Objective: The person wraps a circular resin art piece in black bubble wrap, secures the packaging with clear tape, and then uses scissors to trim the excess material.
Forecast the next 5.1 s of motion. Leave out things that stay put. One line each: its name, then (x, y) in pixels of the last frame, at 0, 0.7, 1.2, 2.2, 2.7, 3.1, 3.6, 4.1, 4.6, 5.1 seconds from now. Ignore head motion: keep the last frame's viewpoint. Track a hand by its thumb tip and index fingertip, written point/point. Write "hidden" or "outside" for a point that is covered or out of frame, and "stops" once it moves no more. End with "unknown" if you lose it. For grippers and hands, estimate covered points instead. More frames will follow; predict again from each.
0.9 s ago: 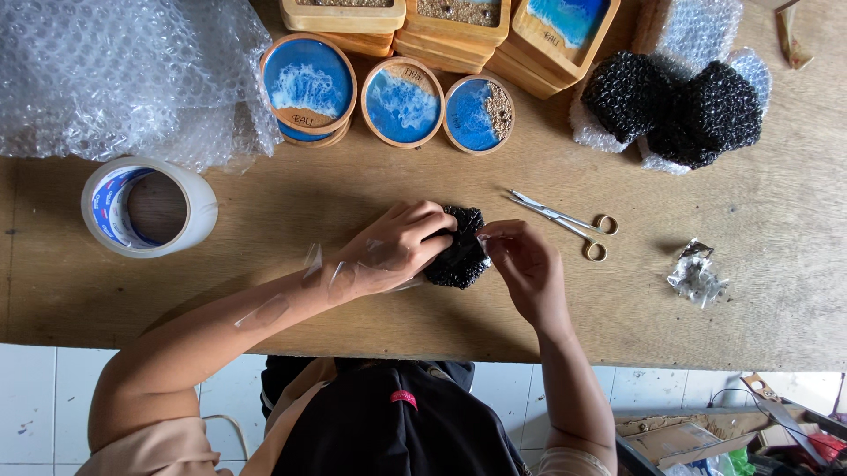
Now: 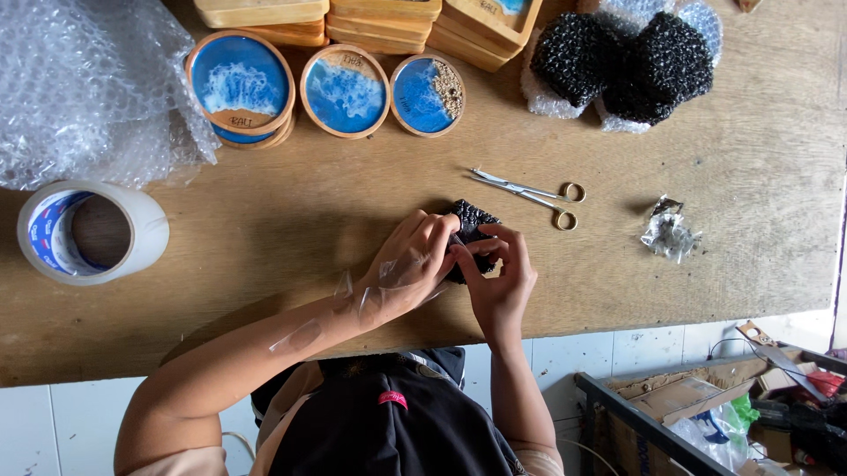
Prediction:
black bubble-wrapped round piece: (470, 239) (469, 239) (471, 239) (472, 237) (467, 239) (403, 213) (367, 208) (370, 210) stops
left hand: (456, 252)/(456, 231) (444, 255)/(454, 239) (444, 237)/(460, 234) (447, 252)/(464, 240) (440, 248)/(449, 239) (379, 225)/(383, 223) (351, 240)/(362, 201) (363, 242)/(357, 197) (375, 249)/(376, 197) (374, 247)/(373, 197)
right hand: (458, 245)/(482, 230) (457, 243)/(484, 230) (468, 238)/(493, 224) (473, 232)/(504, 218) (464, 252)/(463, 241) (413, 239)/(406, 216) (353, 288)/(351, 221) (367, 279)/(368, 227) (366, 282)/(371, 216) (370, 281)/(372, 217)

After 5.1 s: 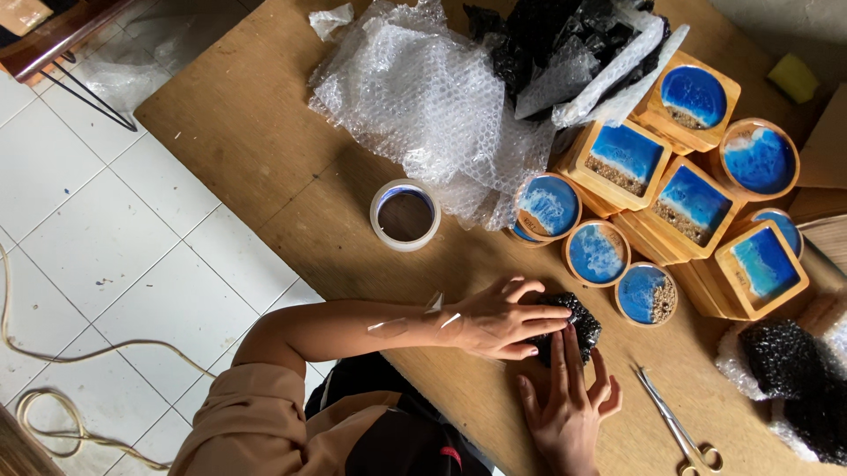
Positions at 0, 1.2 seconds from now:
right hand: (520, 376)/(560, 336) (576, 376)/(604, 341)

